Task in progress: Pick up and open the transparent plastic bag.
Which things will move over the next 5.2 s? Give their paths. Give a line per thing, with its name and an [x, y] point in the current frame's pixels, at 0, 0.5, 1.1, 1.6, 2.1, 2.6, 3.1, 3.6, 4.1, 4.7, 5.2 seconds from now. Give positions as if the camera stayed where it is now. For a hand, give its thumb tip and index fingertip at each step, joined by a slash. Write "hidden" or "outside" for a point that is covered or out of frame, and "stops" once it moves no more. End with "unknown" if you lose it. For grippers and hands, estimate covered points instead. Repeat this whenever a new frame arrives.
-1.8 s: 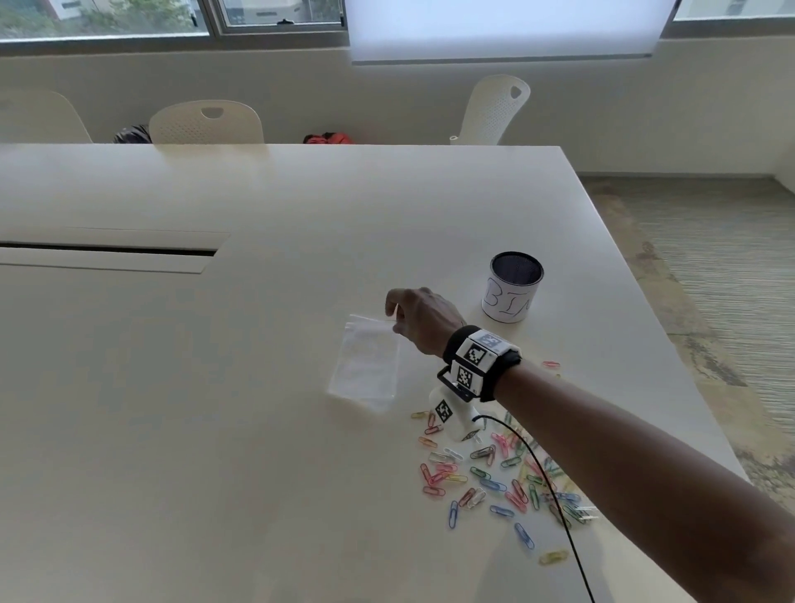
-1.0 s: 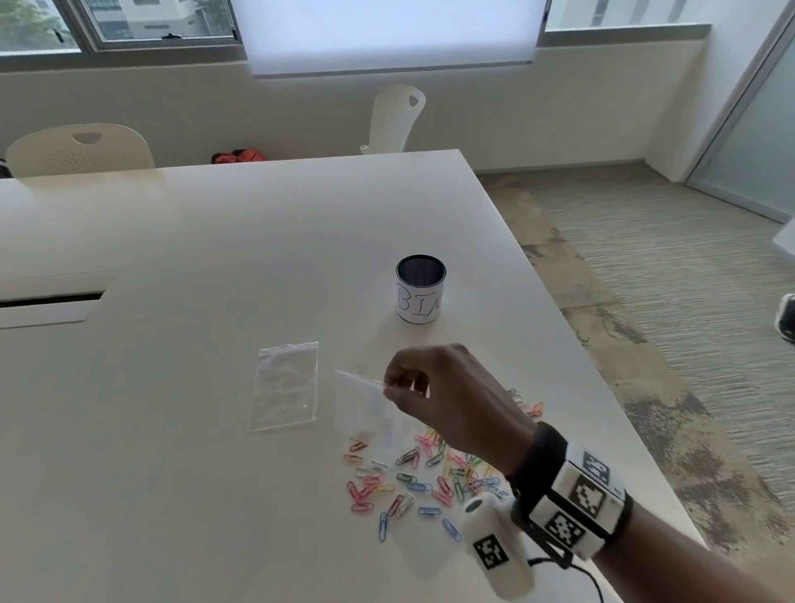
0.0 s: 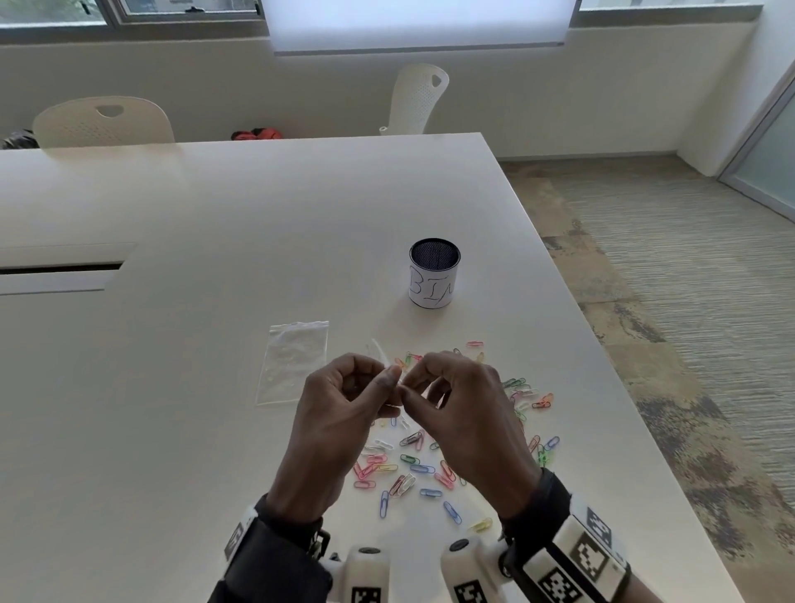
transparent zip bag: [389, 385] [390, 369] [388, 390] [388, 391] [398, 384] [408, 388] [408, 404] [408, 383] [400, 367] [397, 376] [397, 385]
left hand: [394, 370]/[395, 376] [388, 380]/[389, 384] [399, 392]/[390, 398] [399, 392]/[391, 397] [395, 388]/[395, 385] [399, 392]/[399, 392] [391, 391]/[389, 394] [391, 392]/[389, 388] [370, 392]/[373, 379] [374, 394]/[382, 379] [413, 471]/[377, 339]
right hand: [396, 389]/[404, 390] [386, 393]/[388, 371] [397, 408]/[397, 395] [399, 401]/[396, 404] [398, 394]/[399, 393] [403, 397]/[409, 401] [412, 380]/[416, 384] [411, 374]/[428, 363] [425, 388]/[434, 383] [417, 385]/[424, 371] [414, 373]/[416, 369]

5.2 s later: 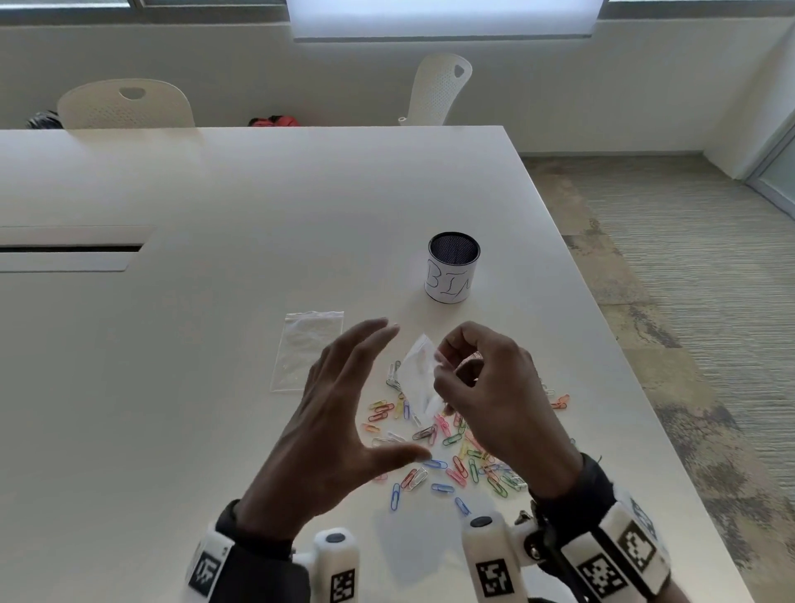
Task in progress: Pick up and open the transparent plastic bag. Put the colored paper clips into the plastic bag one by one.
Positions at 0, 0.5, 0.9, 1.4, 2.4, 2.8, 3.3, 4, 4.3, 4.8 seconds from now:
transparent zip bag: [420, 379] [395, 393] [390, 399] [354, 401] [344, 420] [342, 410] [344, 411] [350, 407] [354, 406] [341, 407]
green paper clip: hidden hidden hidden [399, 369] [399, 369] [397, 369] [398, 366] [401, 361] [364, 380] hidden
left hand: [434, 465]/[403, 331] [429, 448]/[412, 350] [422, 444]/[408, 361] [385, 437]/[365, 363] [372, 441]/[351, 386] [375, 430]/[352, 379] [377, 430]/[353, 379] [382, 424]/[354, 374] [382, 422]/[359, 377] [374, 421]/[344, 377]
right hand: [437, 368]/[441, 364] [415, 397]/[422, 386] [410, 396]/[418, 383] [412, 388]/[420, 385] [404, 330]/[389, 329] [405, 363]/[386, 363] [405, 395]/[392, 388] [404, 370]/[405, 364] [369, 390]/[367, 381] [389, 375]/[383, 360]

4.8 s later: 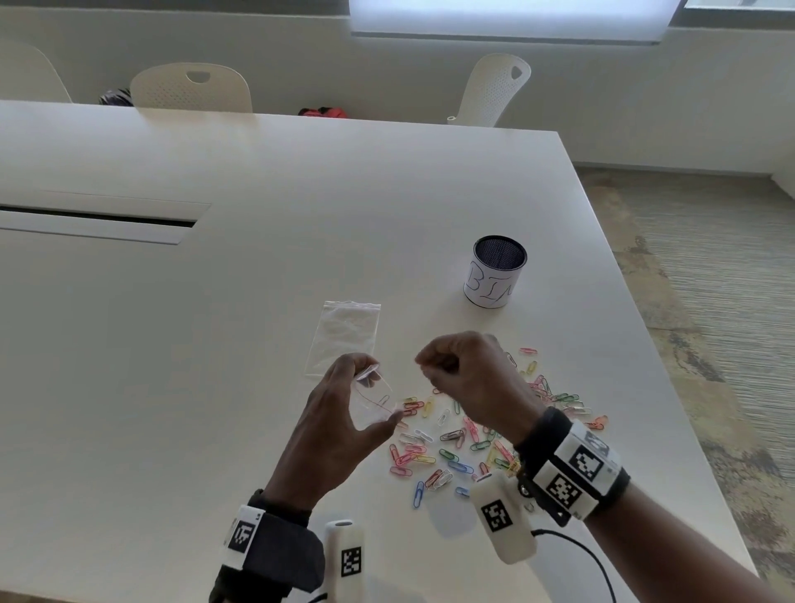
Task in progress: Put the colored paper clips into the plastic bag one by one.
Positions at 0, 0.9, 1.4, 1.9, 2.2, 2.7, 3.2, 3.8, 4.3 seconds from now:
transparent zip bag: [371, 399] [365, 401] [373, 402] [381, 403] [379, 407] [387, 399] stops
orange paper clip: hidden hidden [431, 418] [405, 383] [387, 404] hidden hidden hidden hidden
left hand: [403, 418]/[377, 370] [393, 419]/[370, 373] [401, 422]/[377, 373] [408, 423]/[387, 373] [405, 422]/[387, 377] [416, 422]/[394, 372] stops
right hand: [422, 372]/[416, 357] [416, 442]/[403, 424] [439, 404]/[436, 414] [409, 392]/[407, 386] [389, 393]/[379, 379] [483, 358]/[471, 343] [469, 377]/[451, 371] [453, 410]/[445, 390] [467, 400]/[463, 404]

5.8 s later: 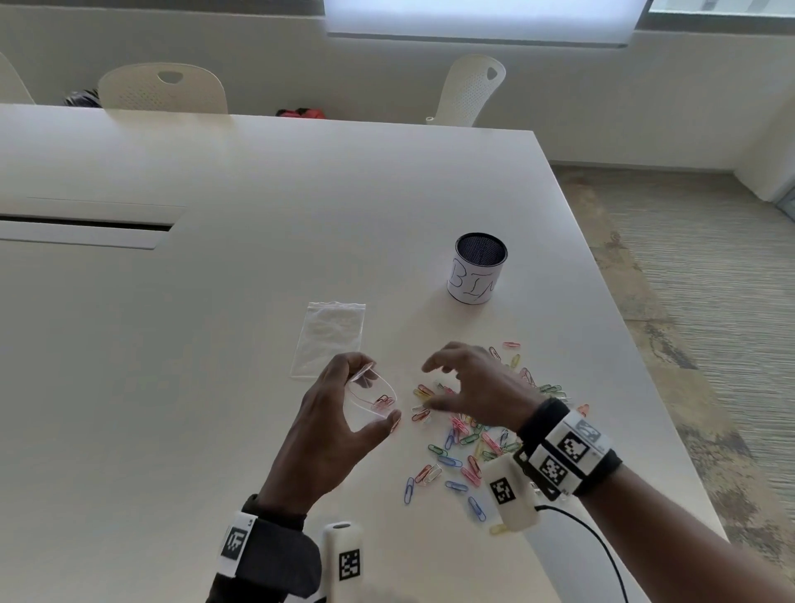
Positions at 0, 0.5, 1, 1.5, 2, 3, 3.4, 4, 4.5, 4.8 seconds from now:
transparent zip bag: [370, 397] [369, 399] [374, 399] [374, 399] [380, 401] [360, 400] [352, 403] [359, 405] stops
red paper clip: hidden hidden hidden hidden [421, 377] [392, 424] hidden hidden hidden hidden
left hand: [396, 417]/[374, 369] [395, 419]/[372, 372] [400, 420]/[378, 370] [397, 419]/[377, 372] [405, 423]/[383, 374] [386, 418]/[365, 373] [379, 418]/[356, 373] [385, 420]/[362, 377] stops
right hand: [422, 407]/[424, 371] [429, 401]/[428, 398] [444, 425]/[432, 410] [452, 405]/[451, 415] [422, 376]/[419, 370] [410, 379]/[400, 378] [396, 485]/[386, 456] [418, 477]/[397, 450] [442, 417]/[439, 415] [453, 406]/[436, 407]

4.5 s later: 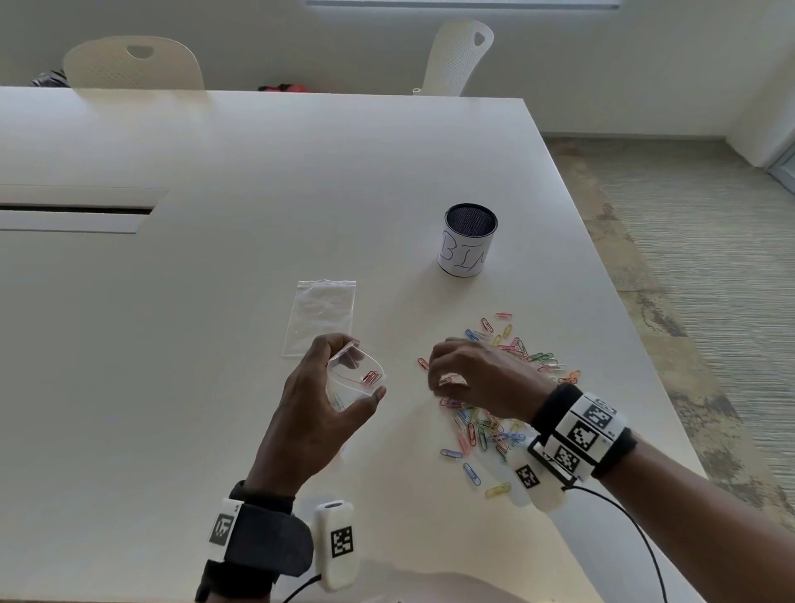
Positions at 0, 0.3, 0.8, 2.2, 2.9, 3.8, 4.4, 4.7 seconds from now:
transparent zip bag: [354, 379] [355, 376] [374, 376] [383, 380] [390, 369] [391, 369] [385, 378] [386, 380]
left hand: [378, 392]/[357, 350] [379, 390]/[358, 348] [399, 391]/[380, 349] [412, 392]/[394, 349] [416, 381]/[397, 339] [415, 382]/[394, 337] [409, 390]/[390, 350] [411, 394]/[391, 353]
right hand: [435, 388]/[432, 387] [447, 377]/[429, 379] [454, 420]/[437, 395] [399, 368]/[382, 357] [503, 315]/[498, 303] [476, 367]/[476, 344] [485, 358]/[487, 372] [496, 359]/[492, 365]

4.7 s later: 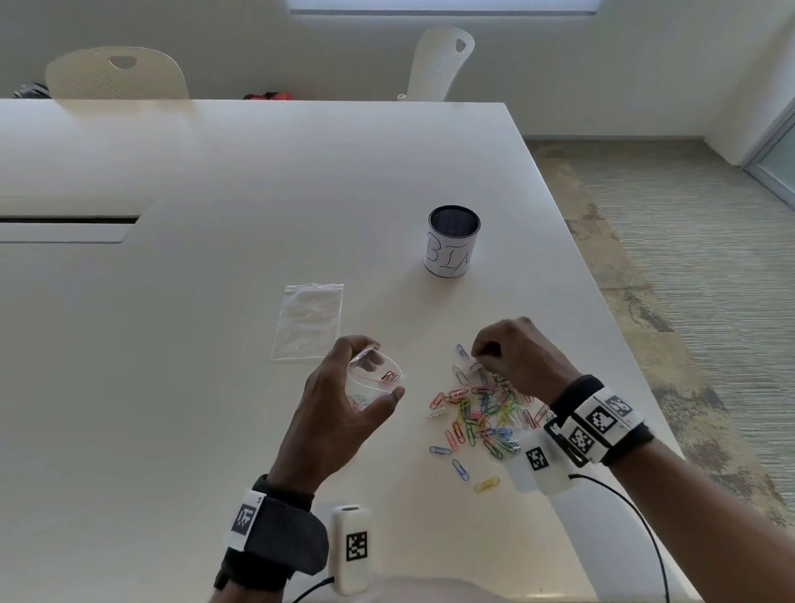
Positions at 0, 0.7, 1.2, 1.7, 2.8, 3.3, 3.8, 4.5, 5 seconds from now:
transparent zip bag: [373, 379] [368, 383] [370, 381] [380, 378] [399, 371] [397, 370] stops
linked white and blue paper clips: hidden hidden hidden hidden hidden [474, 382] [412, 347] hidden hidden
left hand: [397, 392]/[377, 352] [399, 392]/[379, 352] [398, 395]/[375, 351] [406, 394]/[382, 353] [424, 384]/[399, 344] [422, 385]/[398, 346] stops
right hand: [482, 356]/[478, 362] [383, 374]/[373, 368] [402, 364]/[415, 374] [411, 341]/[425, 355] [459, 410]/[446, 391] [472, 379]/[466, 373] [409, 346]/[402, 336] [451, 322]/[443, 317] [542, 358]/[536, 352]

